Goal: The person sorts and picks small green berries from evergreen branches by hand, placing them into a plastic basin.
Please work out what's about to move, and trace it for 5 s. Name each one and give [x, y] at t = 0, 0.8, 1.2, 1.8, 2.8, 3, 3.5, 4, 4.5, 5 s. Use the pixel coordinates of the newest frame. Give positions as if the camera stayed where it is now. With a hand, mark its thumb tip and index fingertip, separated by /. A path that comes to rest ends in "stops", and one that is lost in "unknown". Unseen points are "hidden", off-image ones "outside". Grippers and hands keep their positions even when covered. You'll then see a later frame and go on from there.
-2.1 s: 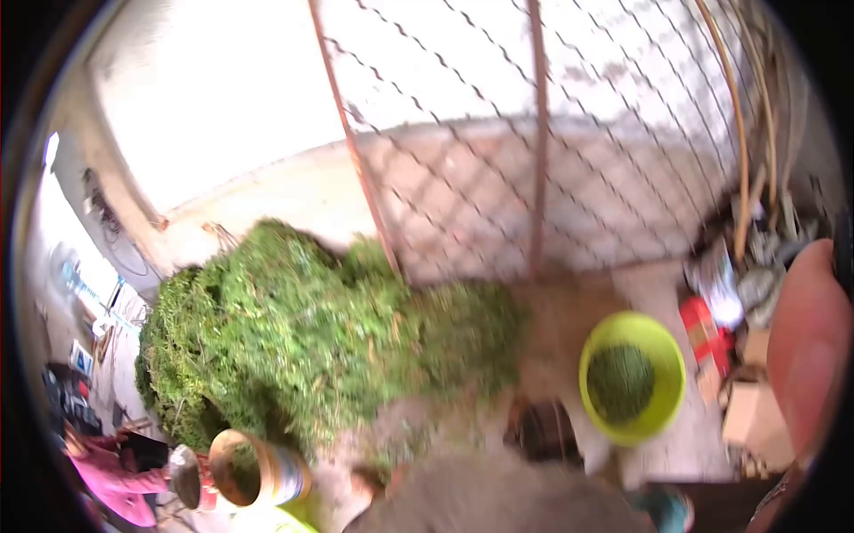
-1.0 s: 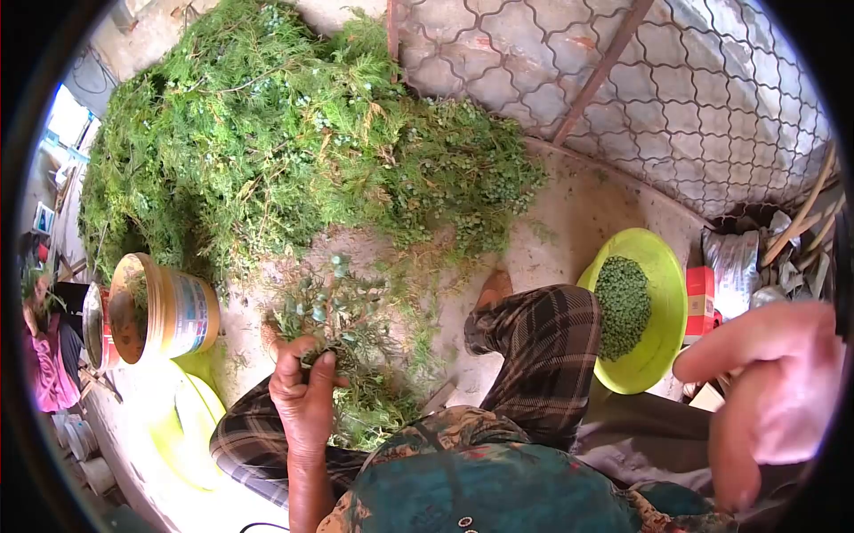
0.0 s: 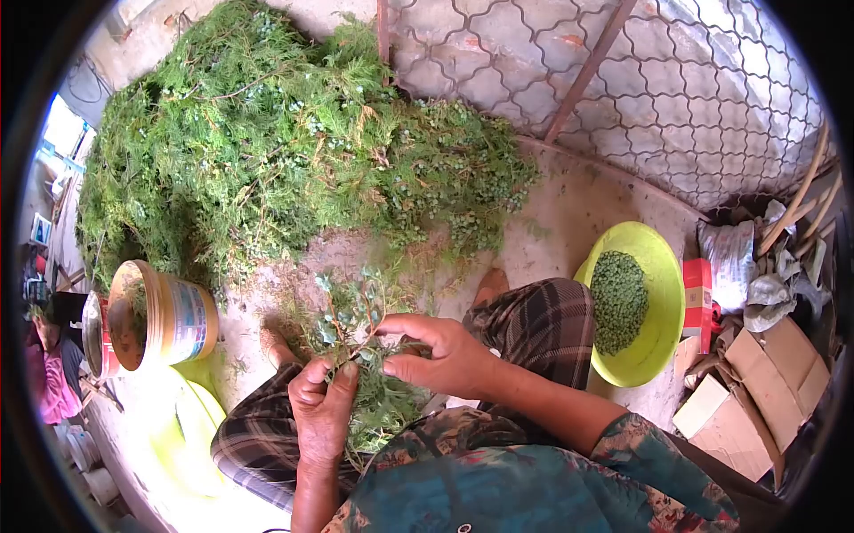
leafy evergreen sprig with berries: [344, 317] [338, 317] [351, 319] [332, 340] [359, 328] [362, 328] [361, 330] [352, 343] [410, 379] [386, 388]
left hand: [351, 366]/[353, 360] [353, 362]/[351, 354] [364, 367]/[361, 356] [343, 396]/[338, 379] [360, 382]/[355, 368] [368, 383]/[363, 366] [346, 381]/[337, 363] [350, 381]/[347, 363] [389, 362]/[390, 368] [331, 358]/[369, 368]
right hand: [388, 363]/[377, 333] [411, 359]/[409, 366] [387, 355]/[384, 362] [438, 329]/[431, 345] [406, 342]/[412, 327] [445, 323]/[446, 309] [655, 286]/[654, 282] [440, 357]/[439, 335] [412, 311]/[422, 313] [423, 306]/[423, 306]

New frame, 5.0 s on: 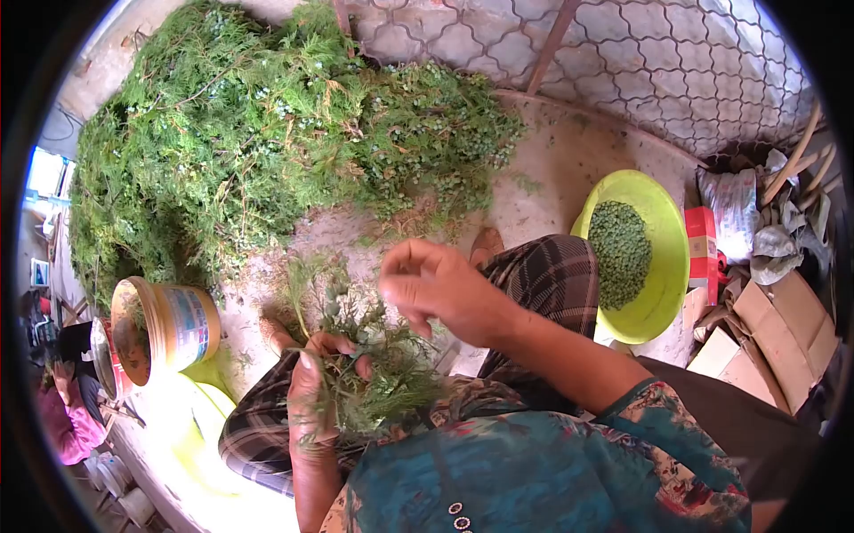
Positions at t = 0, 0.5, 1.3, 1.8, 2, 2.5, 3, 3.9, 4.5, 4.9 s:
leafy evergreen sprig with berries: [363, 373] [380, 391] [286, 469] [287, 463] [293, 447] [303, 457] [290, 478] [311, 489] [306, 512] [316, 496]
handful of green berries: hidden hidden [330, 187] [344, 242] [353, 237] [403, 255] [396, 318] [352, 413] [329, 464] hidden
left hand: [302, 349]/[345, 354] [331, 357]/[371, 360] [205, 462]/[264, 461] [214, 451]/[254, 456] [222, 436]/[262, 445] [226, 437]/[268, 445] [219, 464]/[260, 465] [244, 463]/[273, 465] [236, 476]/[270, 477] [250, 467]/[280, 465]
right hand: [386, 285]/[390, 284] [352, 339]/[350, 326] [267, 167]/[279, 177] [291, 242]/[308, 246] [308, 233]/[319, 241] [359, 247]/[362, 249] [340, 308]/[342, 299] [302, 357]/[294, 343] [271, 450]/[281, 448] [274, 380]/[290, 380]

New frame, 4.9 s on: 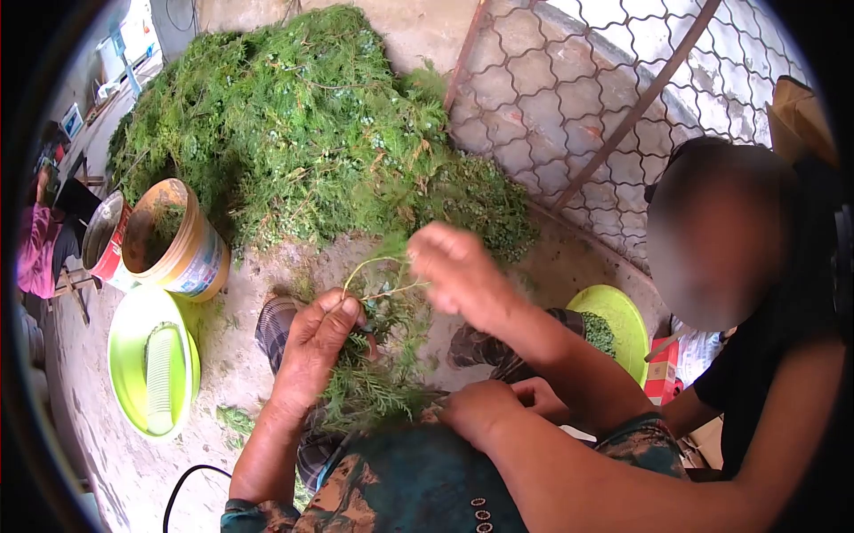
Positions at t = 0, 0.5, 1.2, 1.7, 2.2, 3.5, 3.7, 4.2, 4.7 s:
leafy evergreen sprig with berries: [371, 360] [381, 354] [374, 363] [389, 351] [400, 351] [396, 337] [403, 336] [393, 334] [389, 344]
handful of green berries: hidden hidden hidden [483, 269] [417, 308] [449, 302] [446, 291] [508, 256] [482, 276]
left hand: [350, 300]/[357, 322] [356, 291]/[367, 313] [359, 301]/[373, 328] [369, 288]/[380, 313] [388, 291]/[390, 295] [370, 275]/[371, 279] [384, 275]/[384, 280] [355, 287]/[367, 279] [364, 300]/[368, 290]
right hand: [418, 247]/[416, 259] [395, 301]/[387, 282] [403, 304]/[389, 297] [477, 249]/[462, 256] [398, 320]/[402, 295] [407, 306]/[410, 295] [405, 299]/[411, 295] [516, 224]/[492, 235] [406, 307]/[391, 307]

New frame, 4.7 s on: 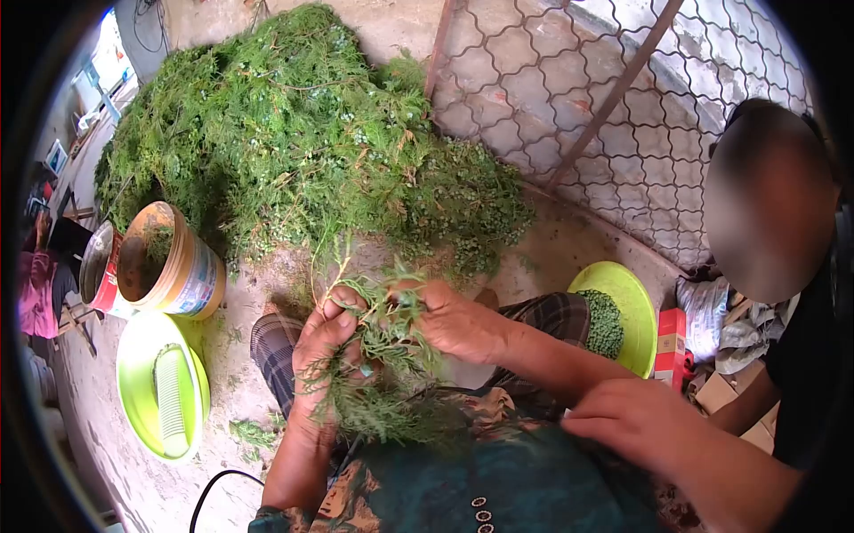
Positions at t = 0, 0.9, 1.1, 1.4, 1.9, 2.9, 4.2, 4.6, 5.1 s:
leafy evergreen sprig with berries: [380, 357] [406, 336] [422, 319] [436, 309] [419, 321] [428, 329] stops
handful of green berries: [474, 275] [440, 304] [447, 300] [456, 295] [470, 286] hidden hidden hidden hidden
left hand: [349, 314]/[353, 303] [373, 318]/[366, 287] [385, 306]/[376, 279] [391, 301]/[382, 273] [373, 304]/[366, 279] [374, 289]/[369, 270] [391, 299]/[386, 277] [378, 312]/[378, 284] [384, 307]/[380, 285]
right hand: [394, 317]/[379, 318] [432, 273]/[410, 293] [424, 272]/[405, 297] [436, 278]/[421, 295] [462, 262]/[449, 269] [616, 292]/[622, 287] [430, 342]/[429, 332] [447, 328]/[449, 349] [413, 331]/[400, 318]

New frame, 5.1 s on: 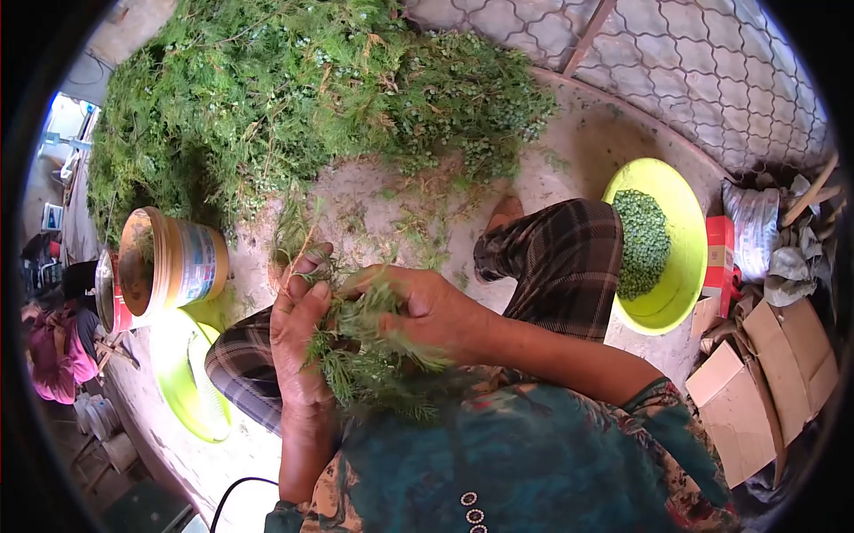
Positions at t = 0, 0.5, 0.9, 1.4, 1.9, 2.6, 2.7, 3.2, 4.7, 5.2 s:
leafy evergreen sprig with berries: [363, 340] [356, 355] [349, 355] [251, 318] [285, 293] [382, 339] [382, 339] hidden hidden hidden
a few green berries: hidden hidden hidden [421, 282] [412, 291] [558, 76] [541, 74] [542, 104] hidden hidden
left hand: [321, 288]/[320, 251] [312, 302]/[302, 261] [296, 295]/[297, 267] [213, 298]/[225, 270] [197, 285]/[209, 253] [363, 306]/[364, 303] [371, 266]/[373, 267] [388, 259]/[386, 255] [426, 313]/[425, 308] [432, 318]/[427, 310]
right hand: [360, 319]/[345, 298] [348, 325]/[326, 318] [344, 323]/[333, 315] [405, 244]/[405, 271] [386, 265]/[381, 269] [562, 52]/[551, 53] [548, 53]/[539, 58] [555, 84]/[547, 88] [592, 420]/[590, 432] [572, 424]/[574, 431]

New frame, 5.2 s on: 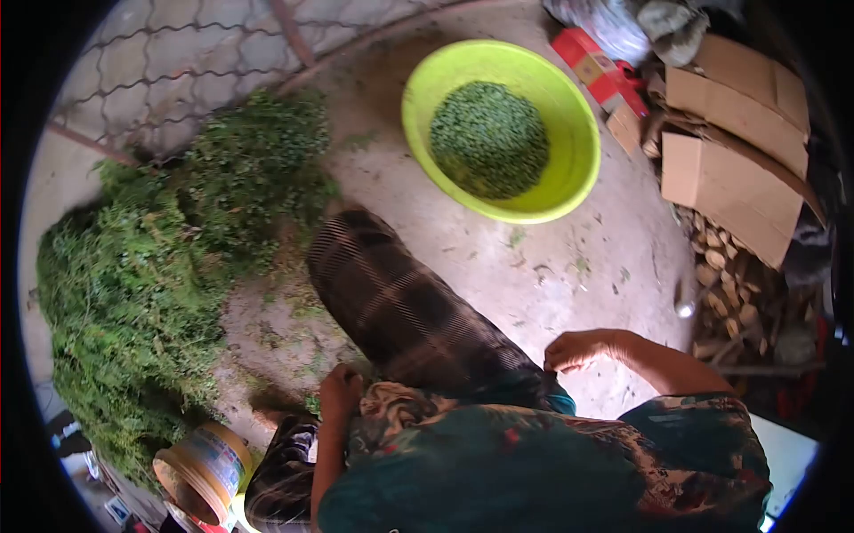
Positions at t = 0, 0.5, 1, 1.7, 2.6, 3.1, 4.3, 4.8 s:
small evergreen sprig with berries: hidden hidden hidden hidden [293, 182] [215, 199] [147, 379] [160, 375]
left hand: [357, 377]/[351, 373] [339, 372]/[338, 371] [204, 284]/[190, 268] [273, 342]/[271, 333] [309, 319]/[310, 313] [245, 309]/[247, 298] [152, 392]/[158, 388] [159, 384]/[163, 380]
right hand: [547, 369]/[555, 372] [494, 266]/[495, 269] [235, 179]/[235, 196] [436, 135]/[432, 129] [317, 187]/[314, 181] [236, 205]/[247, 205] [149, 382]/[130, 356] [169, 381]/[158, 362]

